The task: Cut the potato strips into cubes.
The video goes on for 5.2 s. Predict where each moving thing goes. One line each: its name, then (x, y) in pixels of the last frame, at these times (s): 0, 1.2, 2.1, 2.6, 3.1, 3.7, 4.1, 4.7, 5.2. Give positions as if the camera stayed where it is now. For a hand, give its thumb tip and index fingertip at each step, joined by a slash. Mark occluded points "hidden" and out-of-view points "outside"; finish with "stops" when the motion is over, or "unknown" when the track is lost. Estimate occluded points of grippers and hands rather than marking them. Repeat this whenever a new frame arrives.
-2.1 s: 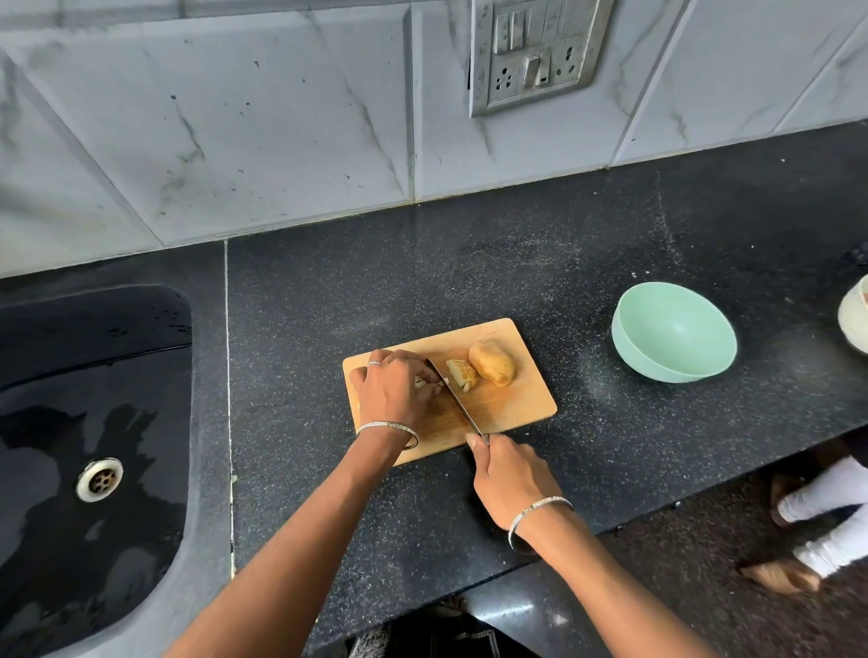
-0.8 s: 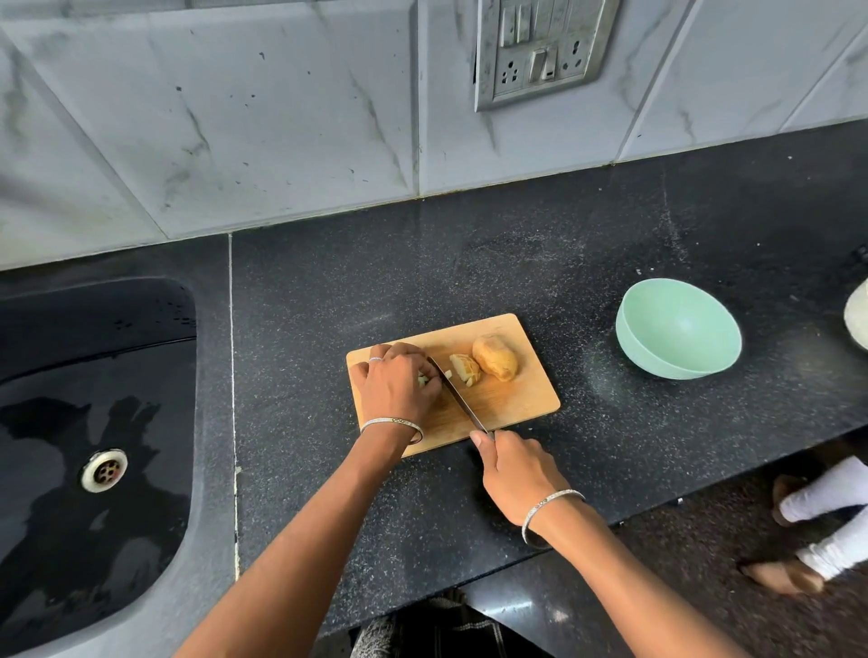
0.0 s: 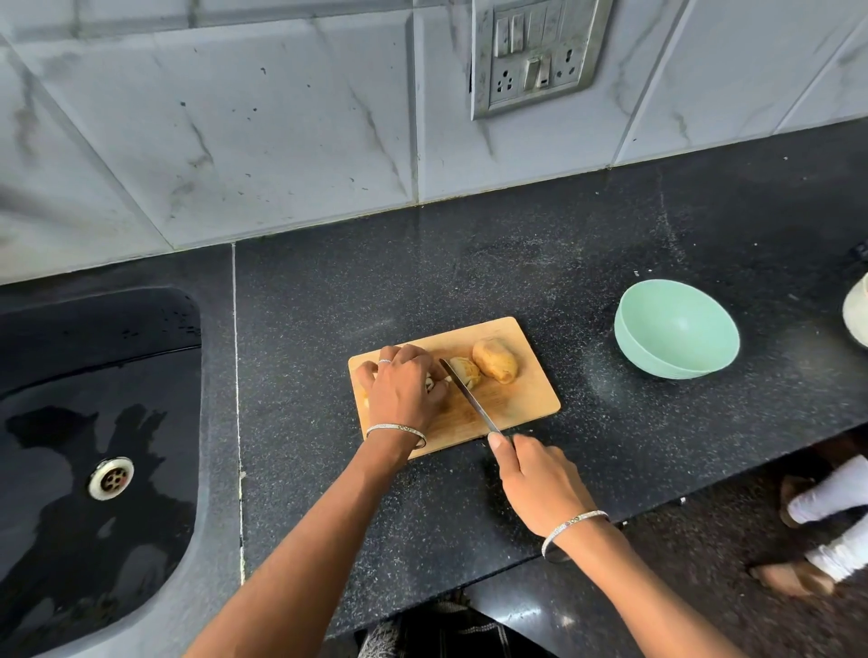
kitchen knife with black handle: (477, 407) (454, 321) (435, 325) (482, 321) (507, 352) (490, 389) (492, 393) (490, 391) (476, 392)
bunch of cut potato pieces: (429, 383) (426, 385) (408, 388) (415, 382) (453, 374) (459, 372) (457, 372) (441, 375) (439, 376)
left hand: (443, 377)/(440, 374) (444, 381)/(443, 378) (403, 363)/(406, 362) (412, 375)/(426, 372) (460, 393)/(448, 398) (481, 378)/(462, 353) (472, 373)/(461, 358) (456, 380)/(441, 363) (459, 384)/(448, 359)
right hand: (496, 431)/(508, 466) (437, 379)/(451, 376) (434, 374)/(437, 379) (473, 364)/(486, 388) (502, 392)/(508, 417) (504, 407)/(500, 448) (504, 410)/(500, 453) (504, 411)/(501, 449) (488, 414)/(487, 447)

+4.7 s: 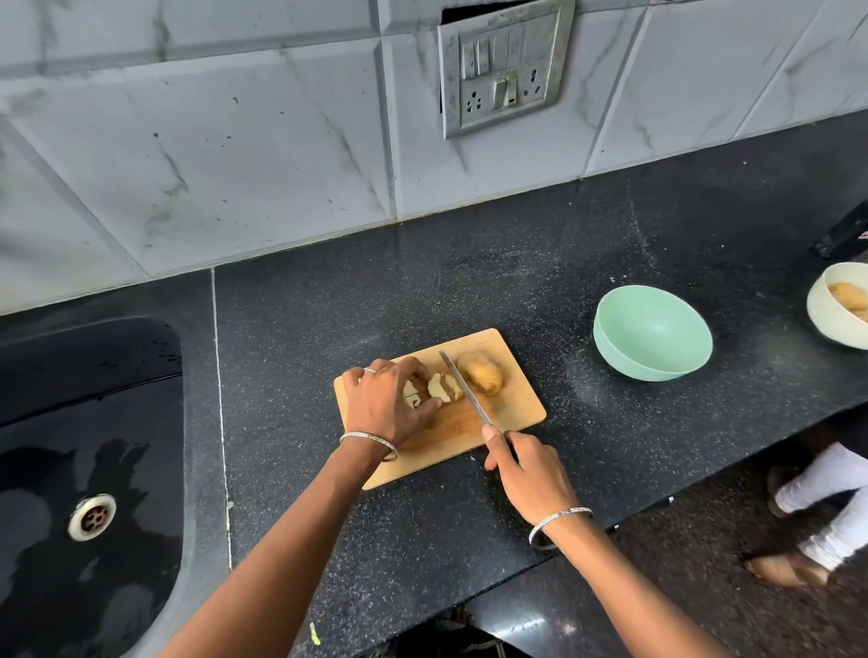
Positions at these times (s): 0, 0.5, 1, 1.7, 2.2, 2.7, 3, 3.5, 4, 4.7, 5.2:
kitchen knife with black handle: (476, 404) (462, 405) (457, 413) (459, 409) (455, 411) (463, 421) (484, 439) (458, 421) (458, 418) (466, 434) (470, 411)
right hand: (490, 423)/(490, 461) (475, 427)/(476, 460) (468, 434)/(479, 466) (467, 429)/(473, 457) (461, 427)/(472, 447) (471, 442)/(487, 464) (500, 458)/(511, 485) (469, 441)/(481, 463) (468, 438)/(476, 459) (477, 452)/(488, 476) (481, 428)/(491, 452)

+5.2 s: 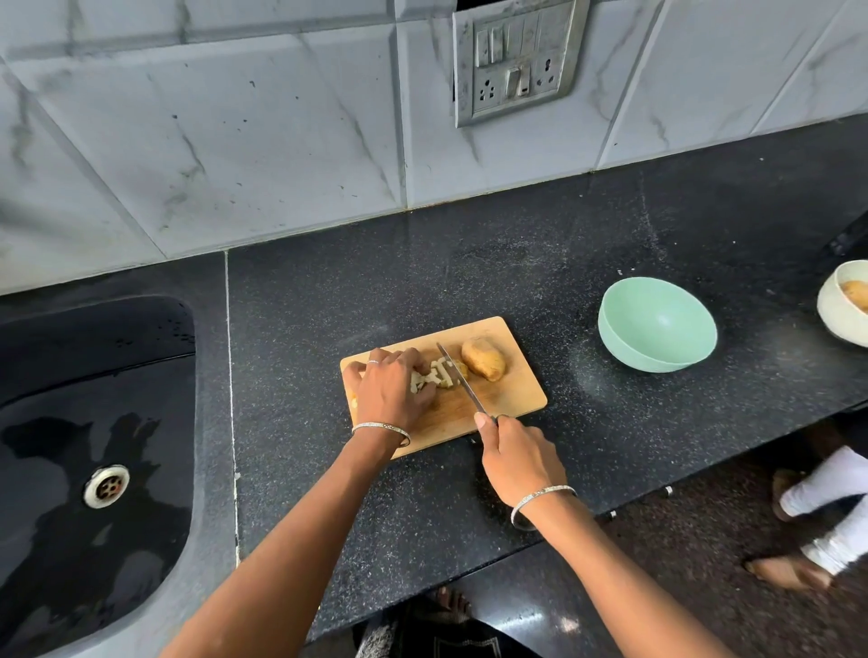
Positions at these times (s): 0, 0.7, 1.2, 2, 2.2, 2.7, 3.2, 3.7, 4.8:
kitchen knife with black handle: (472, 395) (467, 406) (457, 399) (467, 403) (456, 408) (454, 401) (481, 376) (493, 397) (485, 386)
bunch of cut potato pieces: (430, 376) (432, 378) (409, 388) (419, 385) (416, 387) (415, 386) (442, 373) (451, 371) (436, 376)
left hand: (432, 380)/(424, 368) (426, 381)/(433, 356) (424, 391)/(421, 383) (416, 377)/(418, 374) (416, 371)/(414, 370) (418, 373)/(417, 369) (456, 369)/(446, 349) (466, 370)/(459, 353) (452, 377)/(437, 364)
right hand: (482, 410)/(492, 436) (473, 422)/(482, 451) (468, 416)/(474, 450) (476, 422)/(482, 452) (468, 427)/(479, 455) (462, 413)/(466, 455) (491, 396)/(491, 434) (500, 412)/(506, 442) (498, 407)/(498, 440)

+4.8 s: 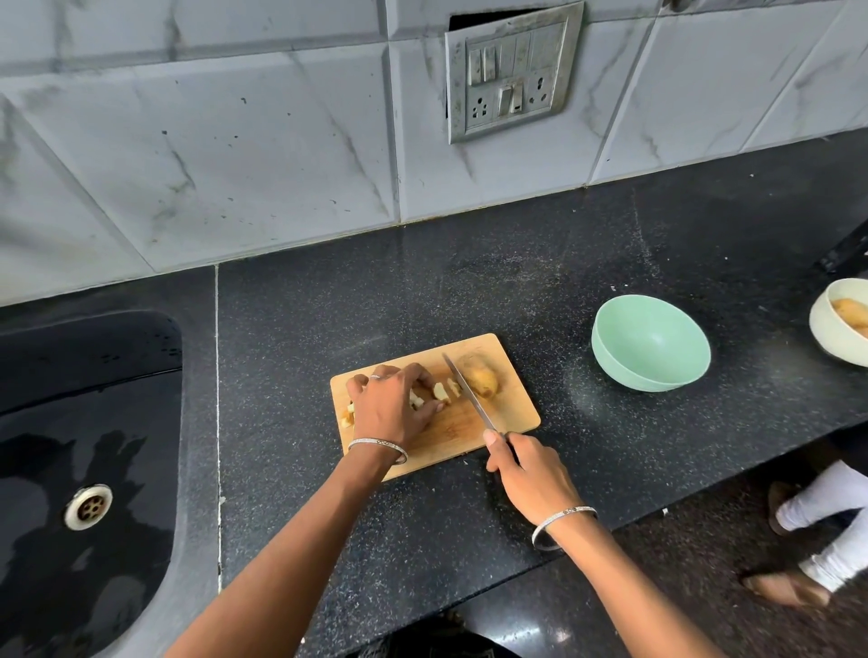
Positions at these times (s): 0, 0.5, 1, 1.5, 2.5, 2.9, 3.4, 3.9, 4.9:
kitchen knife with black handle: (477, 406) (462, 415) (458, 412) (455, 413) (458, 429) (480, 428) (470, 414) (488, 411) (468, 422)
bunch of cut potato pieces: (427, 395) (427, 396) (424, 395) (423, 395) (427, 394) (421, 397) (416, 404) (358, 417) (358, 417)
left hand: (444, 396)/(429, 382) (440, 398)/(431, 381) (440, 397)/(431, 378) (438, 395)/(431, 380) (430, 390)/(427, 378) (425, 392)/(415, 390) (430, 405)/(424, 390) (465, 389)/(456, 372) (442, 391)/(438, 384)
right hand: (490, 428)/(491, 462) (473, 438)/(478, 471) (470, 434)/(473, 467) (460, 435)/(464, 462) (466, 451)/(480, 472) (491, 449)/(502, 474) (485, 438)/(490, 474) (500, 436)/(504, 468) (479, 446)/(489, 467)

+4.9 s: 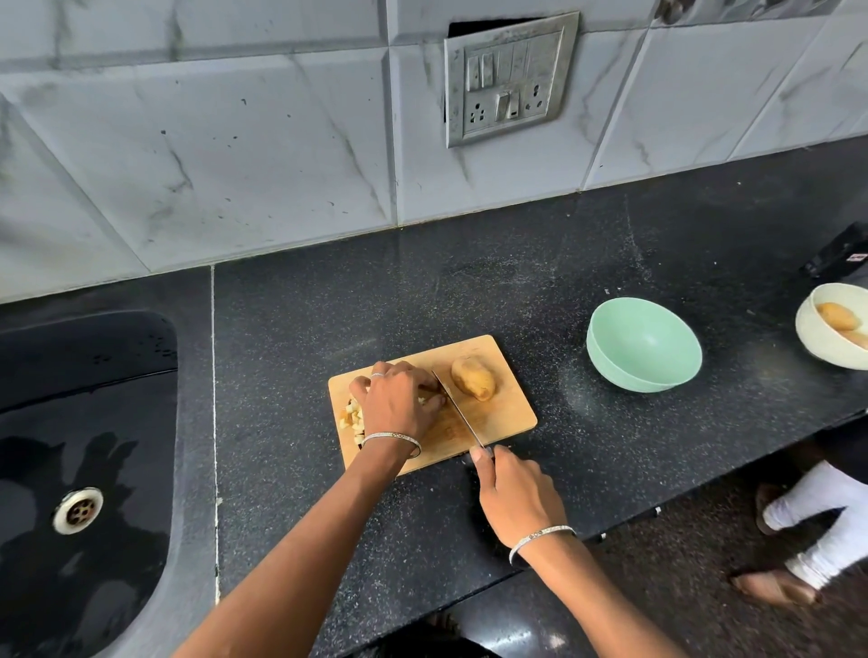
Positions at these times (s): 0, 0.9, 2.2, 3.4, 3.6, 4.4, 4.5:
kitchen knife with black handle: (467, 422) (468, 422) (468, 405) (495, 373) (450, 368) (387, 361) (391, 359)
bunch of cut potato pieces: (355, 418) (355, 418) (398, 399) (397, 404) (389, 402) (379, 404) (379, 404)
left hand: (440, 392)/(436, 384) (440, 385)/(436, 381) (405, 404)/(392, 378) (381, 386)/(380, 371) (394, 435)/(361, 384) (375, 412)/(384, 391) (379, 411)/(387, 400)
right hand: (477, 445)/(487, 467) (476, 441)/(488, 476) (483, 425)/(490, 463) (500, 410)/(513, 426) (464, 409)/(468, 408) (389, 409)/(403, 416) (391, 407)/(410, 418)

